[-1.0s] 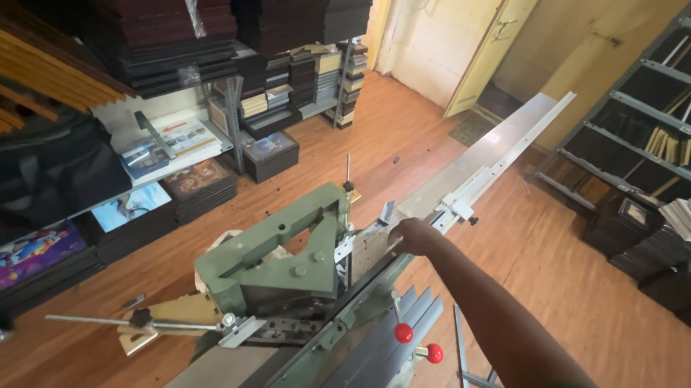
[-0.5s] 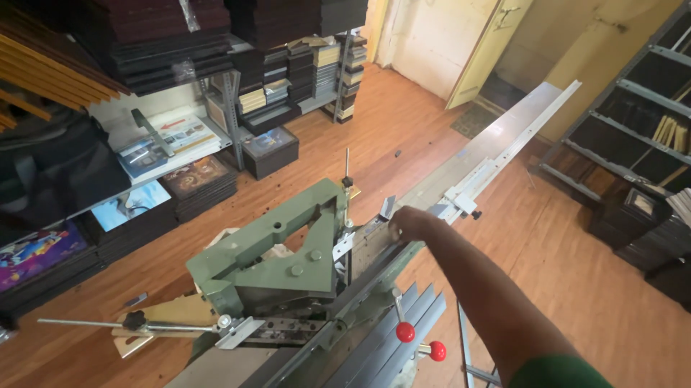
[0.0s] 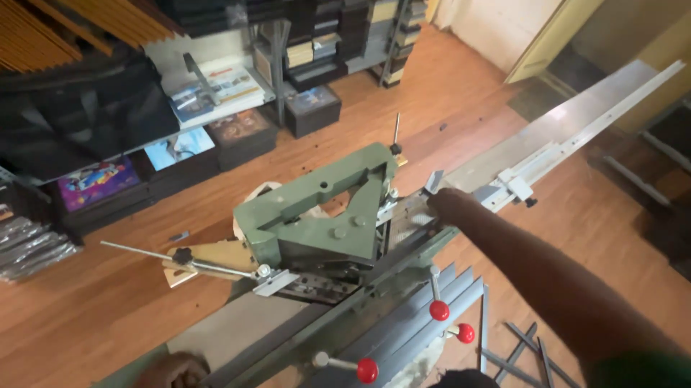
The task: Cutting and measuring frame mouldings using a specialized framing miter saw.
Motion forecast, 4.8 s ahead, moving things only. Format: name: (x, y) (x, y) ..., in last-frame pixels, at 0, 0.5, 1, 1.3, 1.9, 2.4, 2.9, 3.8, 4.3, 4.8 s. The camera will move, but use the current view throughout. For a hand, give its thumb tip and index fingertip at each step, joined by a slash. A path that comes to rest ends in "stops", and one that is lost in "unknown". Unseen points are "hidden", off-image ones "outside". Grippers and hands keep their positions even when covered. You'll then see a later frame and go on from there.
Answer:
long dark grey frame moulding: (391, 262) (395, 260) (390, 257) (391, 259) (390, 251) (388, 260) (386, 271) (407, 249) (443, 223) (449, 220)
left hand: (197, 384)/(199, 379) outside outside/(197, 370) (200, 381)/(197, 367) (189, 357)/(189, 352) unknown
right hand: (435, 236)/(438, 214) (433, 235)/(441, 218) (431, 230)/(437, 213) (438, 228)/(436, 215) (440, 329)/(443, 323) (432, 304)/(433, 285) (431, 304)/(432, 286) (433, 306)/(431, 292) (431, 308)/(433, 298) (430, 309)/(432, 301)

